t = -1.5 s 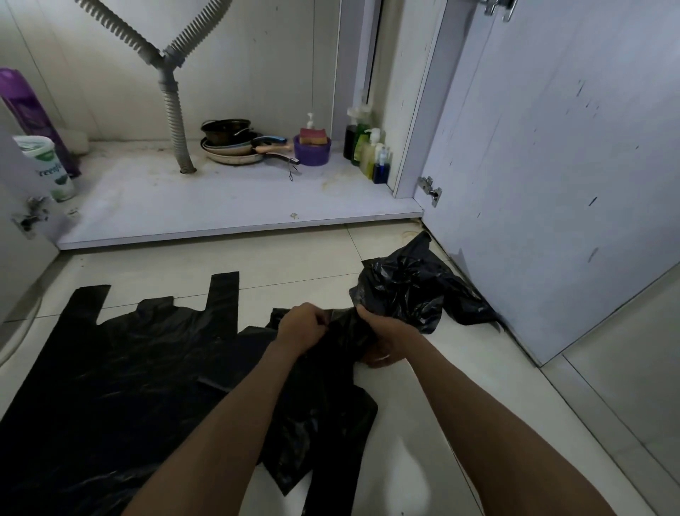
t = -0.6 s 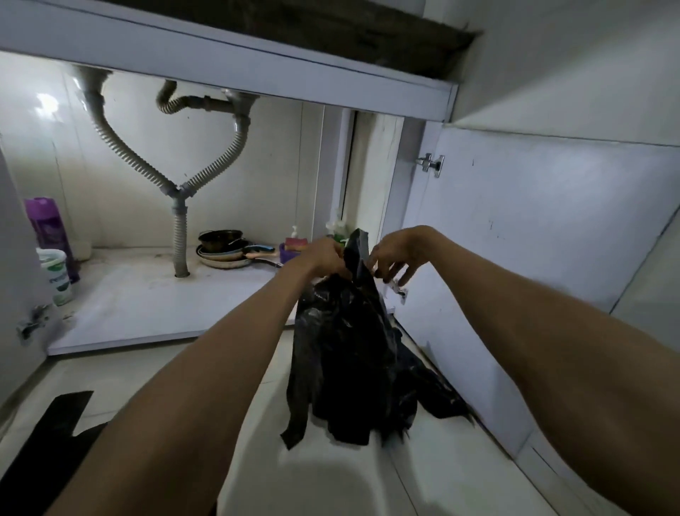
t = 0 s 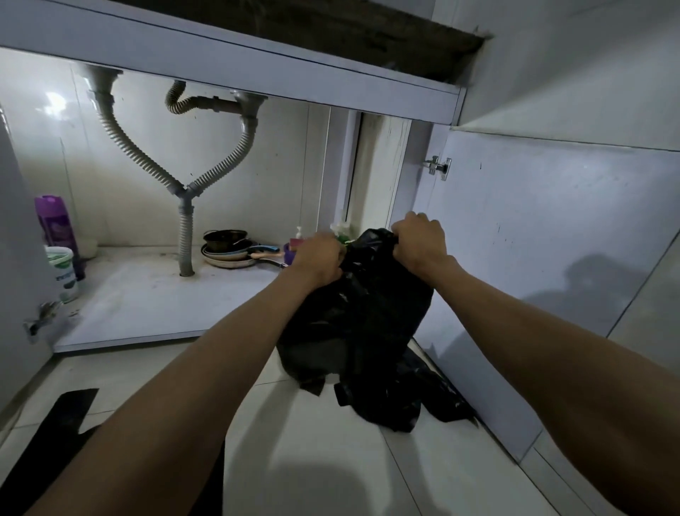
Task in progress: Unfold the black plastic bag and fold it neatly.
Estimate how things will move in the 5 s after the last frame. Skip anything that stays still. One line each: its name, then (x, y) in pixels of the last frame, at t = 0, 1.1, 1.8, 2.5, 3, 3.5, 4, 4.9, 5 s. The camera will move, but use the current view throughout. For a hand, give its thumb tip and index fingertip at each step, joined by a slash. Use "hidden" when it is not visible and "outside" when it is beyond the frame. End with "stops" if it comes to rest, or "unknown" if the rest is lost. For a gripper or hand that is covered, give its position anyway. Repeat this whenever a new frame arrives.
black plastic bag: (356, 314) (368, 330) (364, 320) (210, 362) (130, 301) (85, 385) (106, 476) outside outside
left hand: (342, 268)/(337, 263) (360, 265)/(359, 262) (350, 271)/(338, 254) (163, 311)/(142, 303) (19, 229)/(32, 215) outside/(17, 417) outside outside outside
right hand: (401, 241)/(400, 239) (399, 273)/(391, 240) (401, 252)/(392, 239) (235, 306)/(255, 296) (217, 242)/(215, 238) (159, 434)/(175, 406) outside/(182, 515) outside outside/(193, 500)

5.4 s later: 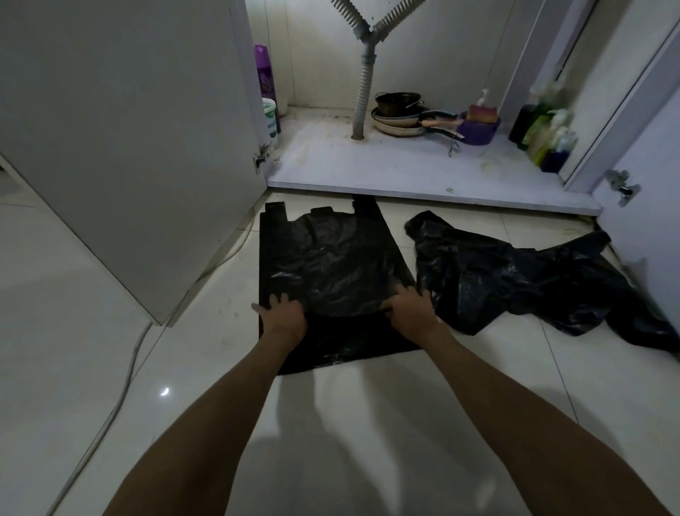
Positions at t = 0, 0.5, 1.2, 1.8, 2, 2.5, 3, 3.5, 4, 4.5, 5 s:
black plastic bag: (329, 261) (336, 276) (328, 312) (324, 299) (325, 284) (330, 268) (333, 275) (344, 300) (347, 282) (443, 260) (443, 260)
black plastic bag: (467, 275) (467, 275) (467, 275) (467, 275) (467, 275) (467, 275) (467, 275) (467, 275) (467, 275) (467, 275) (487, 285)
left hand: (304, 320)/(298, 310) (297, 310)/(302, 306) (290, 354)/(288, 343) (296, 357)/(292, 350) (316, 322)/(301, 299) (306, 324)/(280, 300) (275, 317)/(261, 317) (289, 344)/(261, 324) (317, 344)/(296, 291) (368, 326)/(364, 274) (460, 322)/(459, 315)
right hand: (389, 315)/(379, 306) (394, 314)/(386, 301) (408, 345)/(408, 322) (376, 321)/(385, 307) (347, 326)/(349, 294) (392, 310)/(412, 296) (408, 309)/(418, 306) (416, 316)/(424, 305) (371, 323)/(388, 286) (449, 275)/(465, 241) (492, 338)/(484, 339)

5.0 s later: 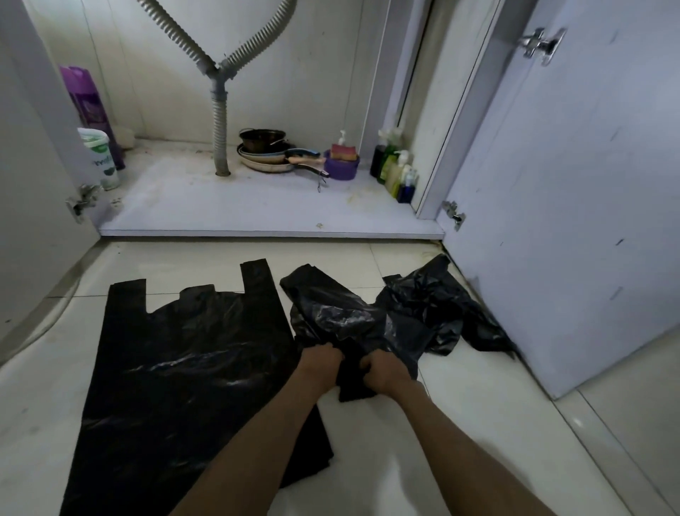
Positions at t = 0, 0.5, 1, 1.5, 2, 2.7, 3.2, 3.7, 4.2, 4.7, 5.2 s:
black plastic bag: (351, 330) (395, 299) (400, 215) (409, 221) (382, 231) (373, 226) (380, 217) (367, 239) (350, 240) (215, 256) (158, 218)
left hand: (337, 368)/(337, 359) (370, 241)/(369, 242) (395, 142)/(395, 137) (356, 152)/(363, 143) (310, 154)/(314, 153) (391, 186)/(369, 147) (351, 215)/(338, 164) (345, 151)/(340, 148) (318, 197)/(314, 172) (144, 224)/(116, 200) (88, 126)/(83, 116)
right hand: (369, 378)/(362, 381) (398, 260)/(400, 270) (431, 123)/(433, 144) (425, 124)/(448, 150) (441, 171)/(447, 170) (410, 168)/(405, 173) (429, 140)/(407, 142) (403, 186)/(438, 106) (407, 175)/(400, 172) (303, 194)/(307, 200) (253, 147)/(237, 139)

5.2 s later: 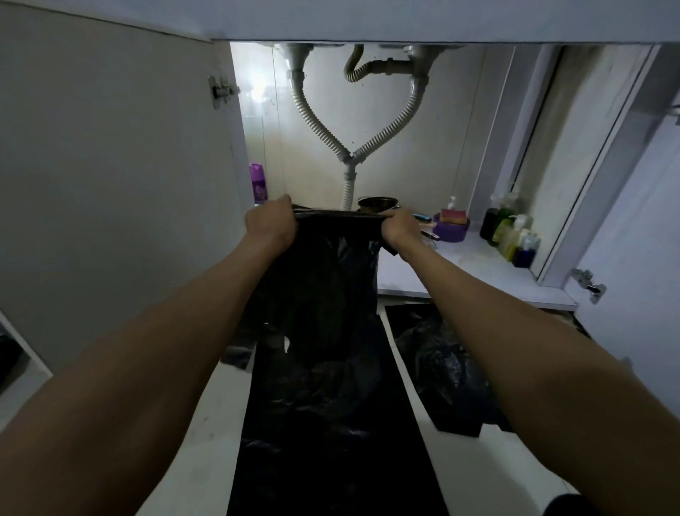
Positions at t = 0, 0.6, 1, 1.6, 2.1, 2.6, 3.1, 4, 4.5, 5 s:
black plastic bag: (319, 282) (328, 254) (321, 328) (328, 380) (330, 392) (329, 422) (333, 448) (331, 436) stops
left hand: (286, 217)/(282, 210) (280, 213)/(282, 186) (271, 360)/(273, 349) (280, 445)/(286, 426) (285, 463)/(295, 411) outside/(280, 481) outside outside/(301, 433) (307, 478)/(290, 408) (298, 479)/(279, 405)
right hand: (392, 227)/(377, 220) (391, 216)/(375, 201) (391, 354)/(373, 344) (404, 397)/(405, 383) (407, 448)/(395, 409) (416, 492)/(407, 471) outside (351, 471)/(356, 434) (368, 420)/(392, 395) (373, 416)/(397, 392)

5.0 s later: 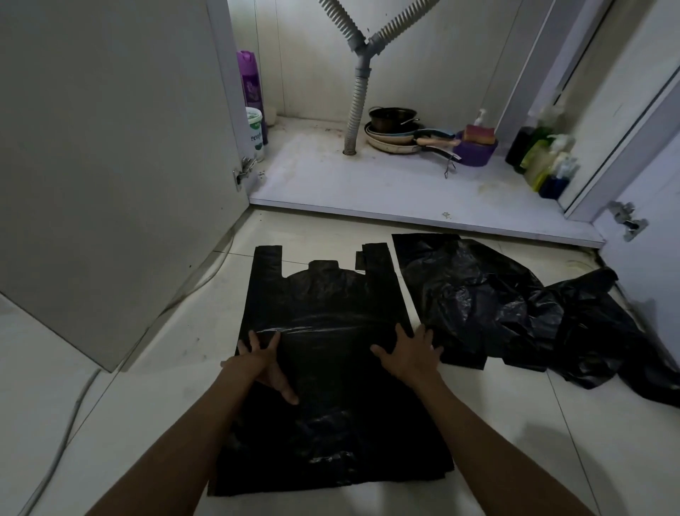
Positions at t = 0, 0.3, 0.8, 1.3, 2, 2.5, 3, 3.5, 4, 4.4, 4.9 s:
black plastic bag: (327, 362) (330, 359) (332, 346) (331, 347) (330, 357) (327, 371) (315, 352) stops
black plastic bag: (476, 300) (476, 300) (476, 300) (476, 300) (476, 300) (476, 300) (473, 322) (467, 344) (479, 398) (483, 403) (469, 291)
left hand: (294, 400)/(275, 329) (315, 319)/(296, 289) (323, 317)/(302, 287) (322, 318)/(301, 286) (292, 321)/(265, 299) (311, 389)/(297, 337) (430, 363)/(422, 329) (446, 329)/(433, 298) (456, 330)/(445, 292) (462, 314)/(457, 305) (471, 181)/(473, 168)
right hand: (374, 345)/(400, 322) (348, 306)/(359, 284) (369, 265)/(377, 258) (352, 260)/(364, 237) (366, 306)/(383, 289) (396, 358)/(402, 331) (461, 368)/(472, 360) (507, 317)/(527, 294) (515, 325)/(525, 341) (512, 336)/(514, 333) (530, 215)/(522, 161)

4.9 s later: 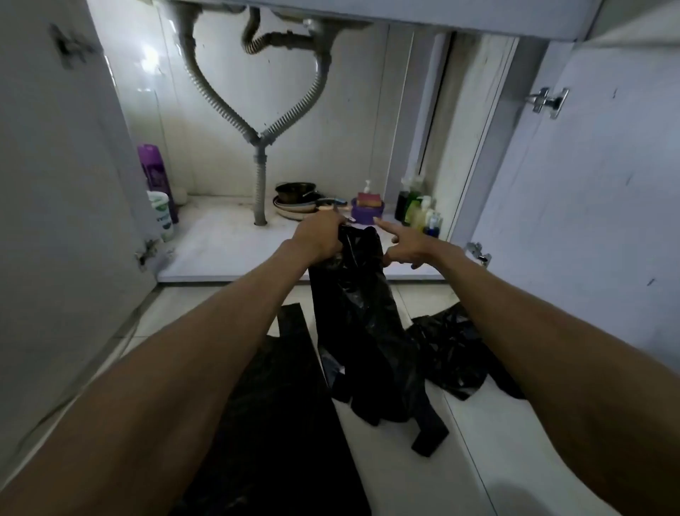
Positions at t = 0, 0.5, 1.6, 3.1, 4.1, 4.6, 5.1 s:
black plastic bag: (367, 330) (303, 275) (240, 276) (236, 358) (243, 411) (240, 424) (234, 426)
left hand: (337, 240)/(339, 229) (212, 183)/(205, 165) (177, 259)/(150, 234) (153, 449)/(165, 424) outside outside (210, 509)/(194, 468)
right hand: (385, 260)/(375, 220) (317, 214)/(333, 201) (277, 246)/(289, 224) (306, 410)/(300, 403) (337, 479)/(336, 472) (310, 461)/(316, 462) (272, 472)/(279, 437)

